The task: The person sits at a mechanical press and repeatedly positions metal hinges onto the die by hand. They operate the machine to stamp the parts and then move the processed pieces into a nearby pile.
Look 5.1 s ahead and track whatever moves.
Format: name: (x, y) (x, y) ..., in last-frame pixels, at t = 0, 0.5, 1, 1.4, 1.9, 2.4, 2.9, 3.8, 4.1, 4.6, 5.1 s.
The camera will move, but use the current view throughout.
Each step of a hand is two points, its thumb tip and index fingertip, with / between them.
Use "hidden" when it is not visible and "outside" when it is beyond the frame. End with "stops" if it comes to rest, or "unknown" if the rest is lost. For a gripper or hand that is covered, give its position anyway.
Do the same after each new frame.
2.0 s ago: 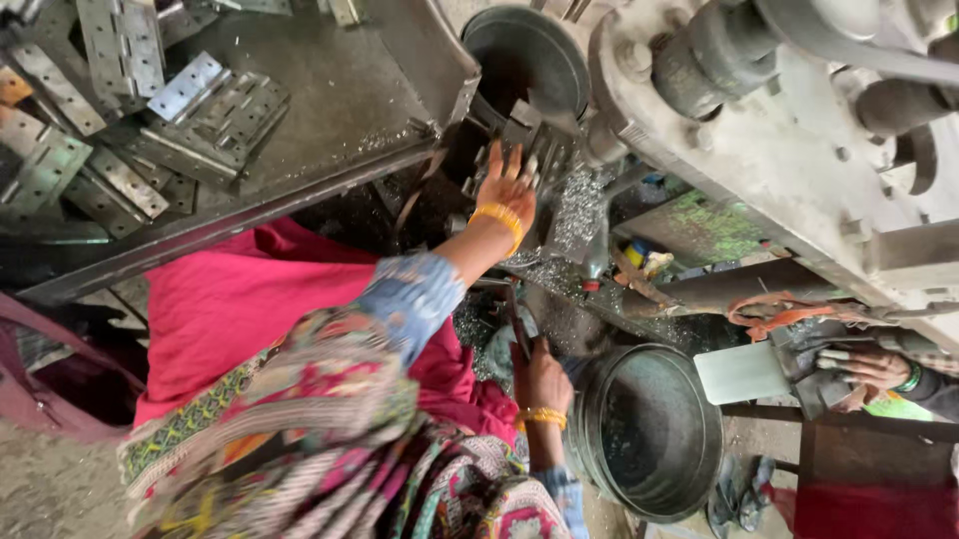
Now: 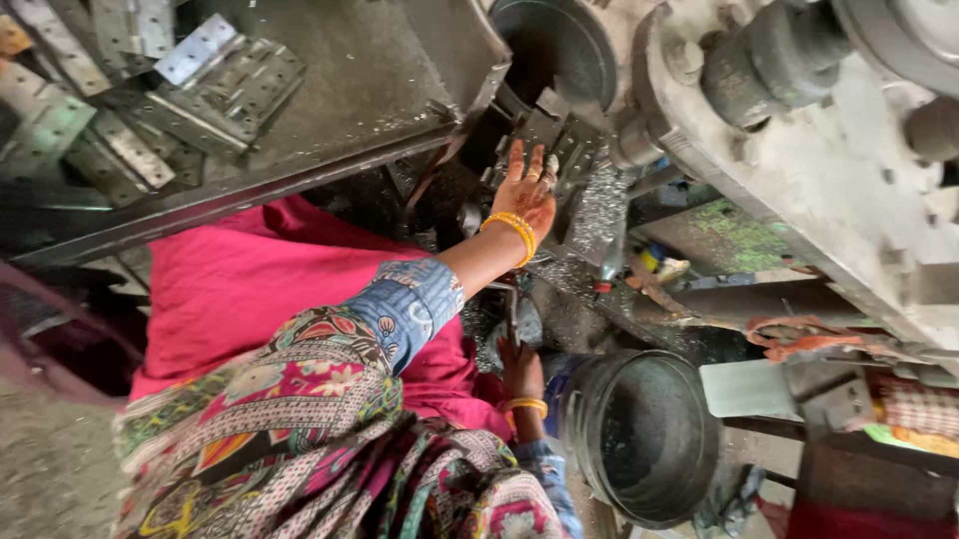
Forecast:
metal press lever handle: (512, 316) (516, 306) (527, 317) (520, 314) (525, 319) (526, 324) (528, 311) (531, 317) (523, 307) (530, 304) (506, 321)
steel hinge: (545, 150) (542, 140) (570, 147) (570, 147) (570, 147) (570, 147) (570, 147) (570, 147) (570, 147) (586, 117) (579, 106)
small stack of steel hinges: (232, 75) (232, 75) (259, 79) (265, 94) (299, 94) (339, 107) (514, 117) (533, 172) (536, 151) stops
left hand: (521, 191)/(549, 158) (522, 146)/(543, 120) (256, 72)/(244, 57) (275, 106)/(259, 82) (333, 134)/(311, 80) (347, 133)/(346, 109) (505, 152)/(510, 146) (519, 215)/(529, 189) (519, 152)/(523, 123) (527, 148)/(519, 120) (533, 144)/(528, 118)
right hand: (506, 339)/(509, 351) (501, 340)/(514, 339) (518, 333)/(535, 342) (515, 334)/(532, 343) (517, 340)/(535, 350) (520, 342)/(536, 348) (518, 327)/(535, 334) (521, 338)/(531, 349) (520, 331)/(529, 344) (518, 331)/(527, 341) (501, 340)/(512, 348)

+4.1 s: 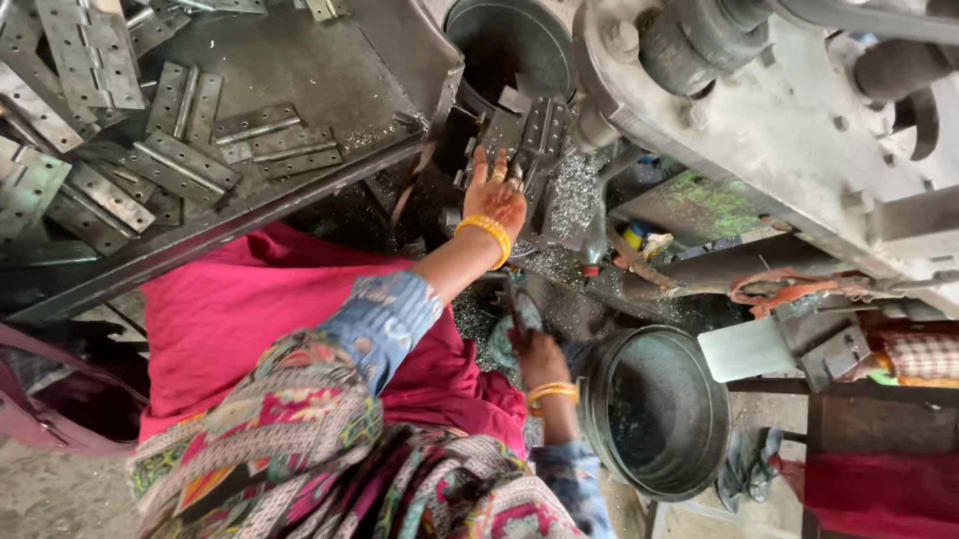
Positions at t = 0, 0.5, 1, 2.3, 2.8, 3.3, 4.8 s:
metal press lever handle: (514, 307) (521, 303) (499, 322) (507, 320) (503, 321) (508, 317) (489, 306)
steel hinge: (547, 129) (549, 115) (541, 105) hidden hidden hidden hidden
left hand: (485, 156)/(485, 128) (496, 152)/(486, 126) (501, 147)/(493, 123) (511, 218)/(510, 202) (500, 204)/(517, 167) (507, 205)/(510, 182) unknown
right hand: (513, 330)/(525, 342) (512, 330)/(522, 339) (496, 342)/(508, 348) (506, 346)/(517, 349) (498, 346)/(510, 352) (502, 345)/(510, 352) (485, 332)/(507, 334)

